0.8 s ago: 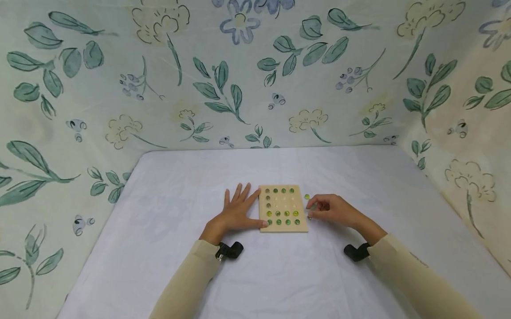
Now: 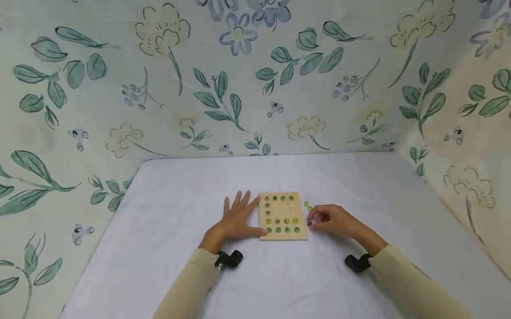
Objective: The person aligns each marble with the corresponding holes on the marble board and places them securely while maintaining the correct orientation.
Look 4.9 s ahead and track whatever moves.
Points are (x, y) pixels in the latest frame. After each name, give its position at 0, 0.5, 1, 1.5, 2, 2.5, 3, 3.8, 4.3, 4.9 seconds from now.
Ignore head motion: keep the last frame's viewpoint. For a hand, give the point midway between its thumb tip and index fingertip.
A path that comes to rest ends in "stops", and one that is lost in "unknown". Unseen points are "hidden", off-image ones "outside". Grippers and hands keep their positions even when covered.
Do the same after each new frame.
red glass marble: (310, 224) (310, 223) (310, 223) (310, 222) (305, 213) (296, 205) (284, 201) (277, 202) stops
right hand: (314, 225) (314, 225) (314, 225) (314, 223) (310, 215) (300, 207) (289, 203) (282, 204) stops

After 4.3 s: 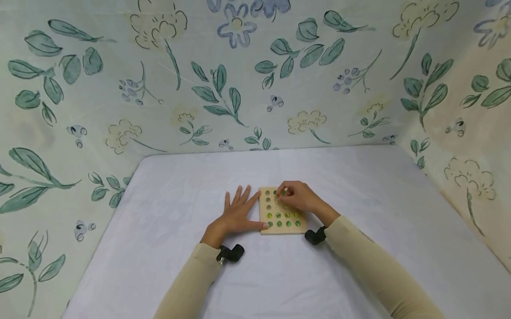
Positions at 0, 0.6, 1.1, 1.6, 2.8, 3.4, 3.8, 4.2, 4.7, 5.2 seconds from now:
right hand: (281, 198) (280, 199) (281, 199) (281, 199) (299, 193) (315, 195) (322, 197) (323, 198) (322, 200) (322, 202)

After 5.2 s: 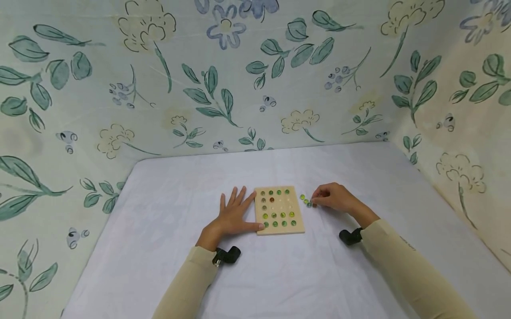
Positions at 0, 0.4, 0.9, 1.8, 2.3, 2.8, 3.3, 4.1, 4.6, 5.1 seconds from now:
brown glass marble: (311, 200) (311, 201) (311, 200) (311, 197) (304, 193) (292, 193) (284, 194) (280, 197) stops
right hand: (317, 201) (317, 202) (316, 201) (317, 197) (309, 194) (297, 194) (290, 197) (285, 198) stops

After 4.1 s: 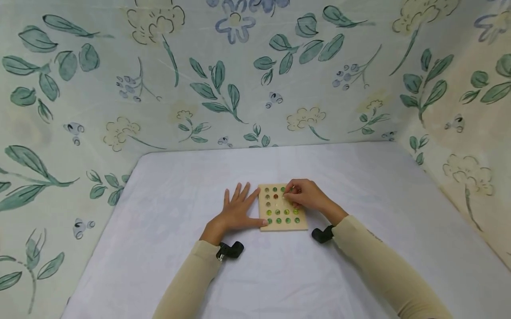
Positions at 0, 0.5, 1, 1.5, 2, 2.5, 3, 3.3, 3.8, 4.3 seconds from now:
right hand: (289, 196) (289, 197) (288, 196) (291, 195) (302, 195) (312, 197) (321, 201) stops

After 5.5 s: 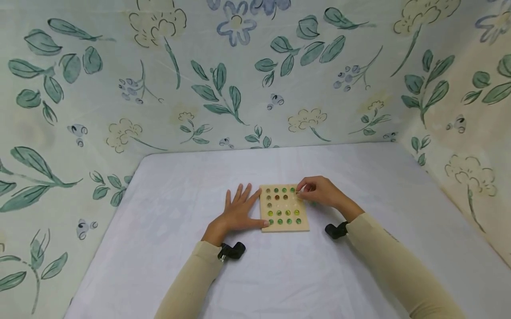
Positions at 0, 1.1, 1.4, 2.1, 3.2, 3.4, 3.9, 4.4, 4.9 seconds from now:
yellow-green glass marble: (307, 196) (307, 196) (307, 196) (307, 196) (308, 196) (308, 196) (306, 194) (297, 194) (285, 199)
right hand: (302, 195) (298, 197) (299, 197) (309, 195) (313, 198) (313, 198) (312, 196) (302, 196) (290, 201)

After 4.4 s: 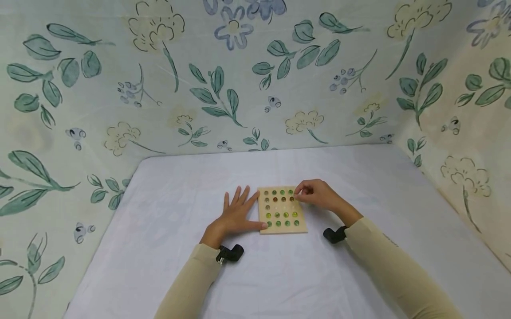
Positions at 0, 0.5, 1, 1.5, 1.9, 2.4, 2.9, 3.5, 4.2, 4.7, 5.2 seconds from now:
yellow-green glass marble: (295, 195) (283, 201) (276, 204) stops
right hand: (299, 197) (287, 203) (280, 207) (279, 207) (279, 207) (281, 204) (292, 201) (306, 201) (314, 201) stops

